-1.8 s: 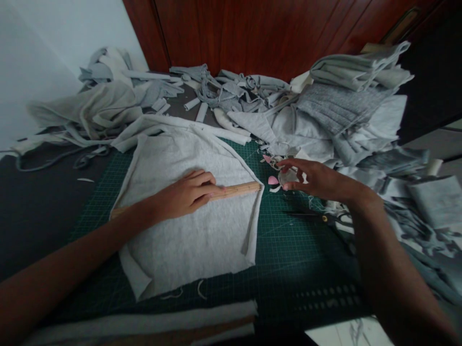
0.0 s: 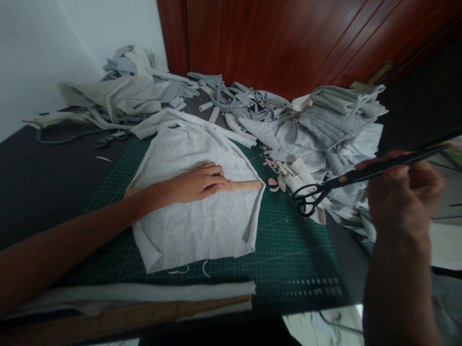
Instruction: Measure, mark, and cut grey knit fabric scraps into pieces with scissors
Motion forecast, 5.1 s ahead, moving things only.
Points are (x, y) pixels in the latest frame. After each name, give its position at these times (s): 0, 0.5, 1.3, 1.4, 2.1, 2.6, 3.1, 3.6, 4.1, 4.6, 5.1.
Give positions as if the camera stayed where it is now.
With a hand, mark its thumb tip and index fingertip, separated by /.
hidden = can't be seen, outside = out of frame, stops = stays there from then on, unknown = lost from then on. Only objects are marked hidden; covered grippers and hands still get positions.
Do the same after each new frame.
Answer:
pink tailor's chalk: (272, 182) (272, 182) (272, 182) (272, 182) (276, 185) (229, 196) (204, 194) (208, 194) (252, 191) (204, 196) (180, 196)
large black scissors: (350, 178) (314, 144) (257, 138) stops
left hand: (222, 185)/(232, 186) (221, 185)/(232, 185) (221, 185)/(231, 186) (221, 184)/(228, 186) (212, 185)/(224, 181) (194, 190)/(206, 189) (195, 191)/(199, 193) (193, 190)/(200, 192) (192, 190)/(204, 191) (192, 184)/(201, 182) (194, 190)/(186, 186)
right hand: (388, 168)/(383, 165) (322, 106)/(330, 107) (270, 154)/(269, 158) (270, 176)/(270, 175) (274, 187)/(273, 189) (223, 198)/(225, 199) (201, 197)/(203, 198) (207, 195)/(208, 197) (250, 191)/(250, 193) (200, 199)/(203, 200) (180, 197)/(181, 200)

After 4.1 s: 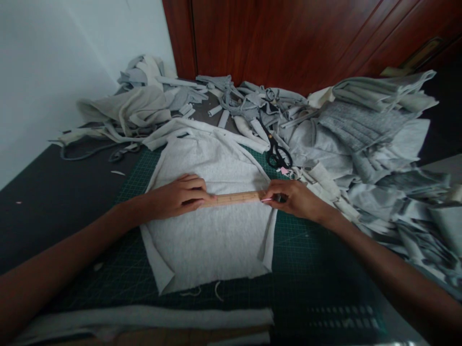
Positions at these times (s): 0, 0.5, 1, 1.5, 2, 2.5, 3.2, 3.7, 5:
pink tailor's chalk: (266, 200) (216, 208) (191, 209) (235, 203) (250, 205) (170, 212) (202, 207) (160, 213) (261, 184)
left hand: (204, 202)/(216, 202) (204, 196)/(212, 192) (205, 202)/(198, 198) (199, 193)/(206, 203) (194, 188)/(205, 193) (178, 198)/(177, 194) (172, 193)/(183, 202) (176, 201)/(180, 197) (174, 192)/(179, 199)
right hand: (265, 201)/(265, 204) (212, 213)/(215, 214) (191, 210)/(193, 214) (233, 207)/(235, 208) (247, 208)/(249, 208) (170, 214)/(172, 216) (199, 211)/(201, 213) (155, 217)/(159, 218) outside/(219, 319)

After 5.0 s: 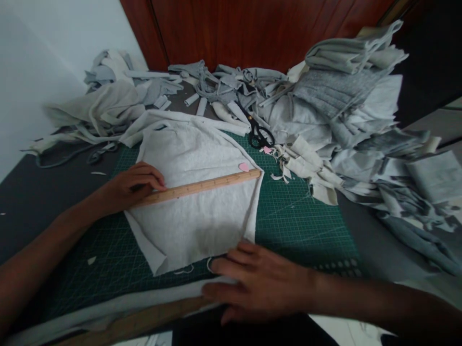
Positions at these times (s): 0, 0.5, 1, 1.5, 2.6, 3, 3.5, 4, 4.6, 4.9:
large black scissors: (254, 126) (254, 126) (254, 126) (254, 126) (254, 126) (254, 126) (254, 126) (256, 127) (253, 127) (276, 135)
wooden ruler: (148, 319) (162, 319) (270, 127) (259, 143) (257, 152) stops
long grey fabric strip: (144, 300) (159, 302) (259, 155) (249, 165) outside (202, 104) stops
left hand: (156, 185)/(163, 192) (154, 183)/(161, 190) (152, 181)/(159, 190) (152, 180)/(159, 189) (153, 181)/(161, 192) (152, 182)/(158, 193) (166, 194)/(180, 187) (168, 195)/(182, 188) (164, 191)/(177, 184) (155, 195)/(167, 184)
right hand: (220, 322)/(208, 288) (222, 309)/(220, 295) (300, 148)/(293, 125) (270, 168)/(252, 155) outside (245, 139)/(230, 137) (258, 155)/(250, 159) (268, 140)/(267, 136) (254, 137)/(259, 134) (282, 148)/(287, 148)

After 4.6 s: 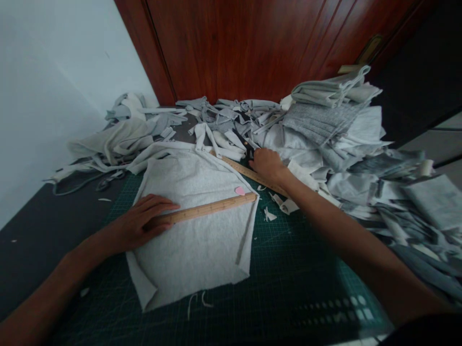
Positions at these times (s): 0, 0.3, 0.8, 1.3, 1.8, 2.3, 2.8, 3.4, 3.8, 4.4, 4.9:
large black scissors: (250, 152) (272, 159) (316, 213) (311, 273) (282, 250) (277, 244) (274, 243) (270, 245) (268, 246) (272, 243) (264, 242)
wooden ruler: (197, 211) (197, 211) (197, 211) (182, 217) (163, 224) stops
grey knit fabric panel: (195, 224) (195, 224) (190, 225) (176, 228) (162, 232) stops
left hand: (164, 217)/(177, 210) (155, 223)/(167, 210) (213, 292)/(209, 278) unknown
right hand: (251, 162)/(257, 158) (279, 172)/(284, 171) (335, 238)/(328, 229) (378, 334)/(340, 304) (339, 290)/(313, 267) (318, 271)/(307, 259) (308, 263)/(302, 255) (300, 265)/(305, 258) (296, 259)/(308, 264) (301, 264)/(309, 256) (292, 259)/(298, 254)

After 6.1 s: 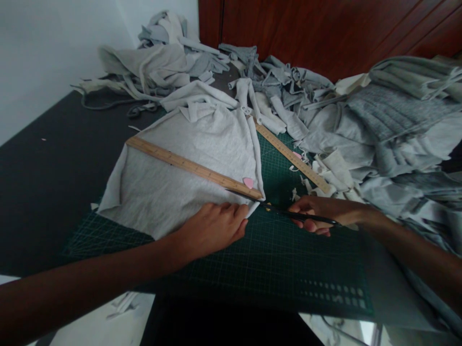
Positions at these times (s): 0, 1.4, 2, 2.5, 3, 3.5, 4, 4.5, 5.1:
large black scissors: (278, 210) (271, 207) (266, 205) (267, 206) (266, 204) (263, 203) (260, 203) (255, 201) (247, 200)
grey knit fabric panel: (188, 179) (189, 179) (191, 182) (191, 182) (192, 184) (192, 184) (192, 185) (192, 185) (194, 188)
left hand: (241, 221)/(235, 219) (245, 220)/(236, 222) (250, 223)/(244, 225) (250, 223)/(244, 224) (251, 226)/(246, 223) (252, 228)/(247, 225) (254, 232)/(249, 230) (257, 238)/(252, 236) (264, 254)/(253, 248)
right hand: (300, 234)/(305, 230) (298, 226)/(298, 225) (283, 223)/(286, 223) (275, 231)/(289, 222) (273, 229)/(288, 221) (273, 224)/(289, 223) (274, 225)/(290, 221) (274, 220)/(283, 222) (265, 215)/(278, 217)

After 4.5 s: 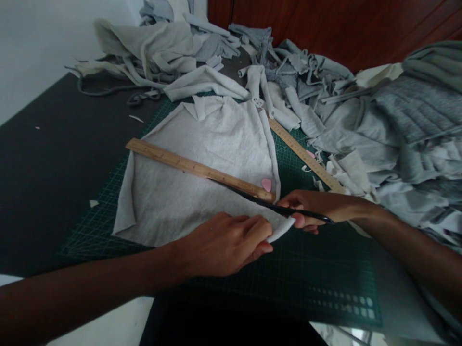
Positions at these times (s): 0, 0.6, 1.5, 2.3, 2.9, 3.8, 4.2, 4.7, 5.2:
large black scissors: (267, 205) (259, 203) (261, 199) (258, 202) (238, 197) (238, 192) (236, 197) (228, 192) (232, 195)
grey knit fabric panel: (199, 184) (201, 187) (201, 189) (201, 190) (200, 190) (198, 192) stops
left hand: (269, 245)/(261, 241) (276, 263)/(264, 255) (275, 268)/(262, 260) (276, 281)/(260, 269) (280, 291)/(264, 276) (280, 298)/(265, 280) (279, 305)/(264, 285) (280, 331)/(259, 304) (259, 336)/(237, 324)
right hand: (291, 230)/(296, 228) (282, 224)/(291, 222) (278, 223)/(294, 217) (275, 226)/(290, 225) (253, 222)/(272, 216) (253, 221)/(269, 213) (254, 222)/(270, 214) (245, 211)/(265, 205) (249, 213)/(267, 207)

